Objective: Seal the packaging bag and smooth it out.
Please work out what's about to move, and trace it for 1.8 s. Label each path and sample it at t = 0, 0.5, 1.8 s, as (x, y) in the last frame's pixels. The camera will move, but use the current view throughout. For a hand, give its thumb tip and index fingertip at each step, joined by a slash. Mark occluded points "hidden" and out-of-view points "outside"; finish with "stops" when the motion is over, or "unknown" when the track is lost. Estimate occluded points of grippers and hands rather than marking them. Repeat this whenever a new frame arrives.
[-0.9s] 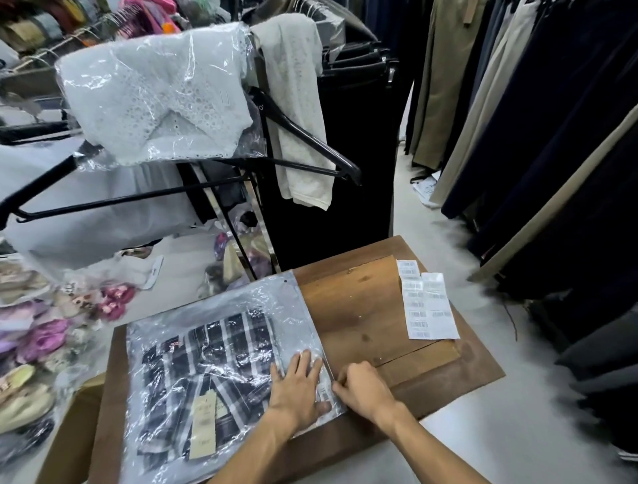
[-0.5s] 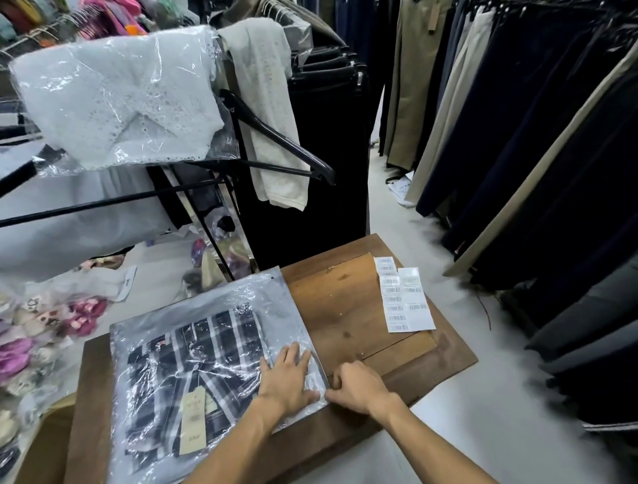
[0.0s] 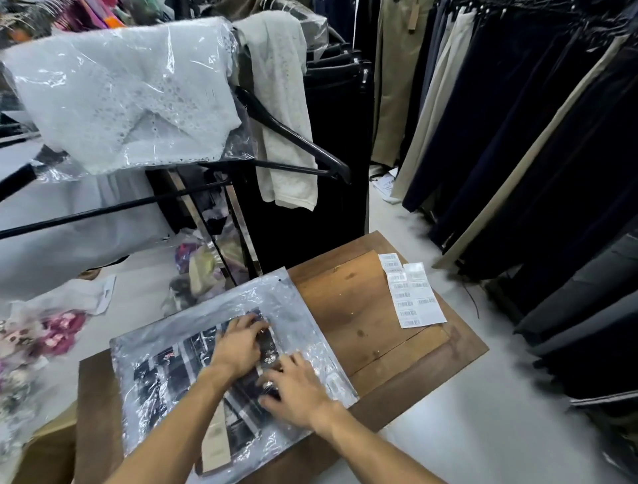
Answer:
clear plastic bag with plaid garment: (227, 379) (232, 391) (285, 376)
left hand: (255, 344)/(269, 324) (249, 347)/(262, 324) (276, 394)/(239, 367)
right hand: (264, 397)/(263, 382) (255, 383)/(270, 371) (310, 372)/(306, 329)

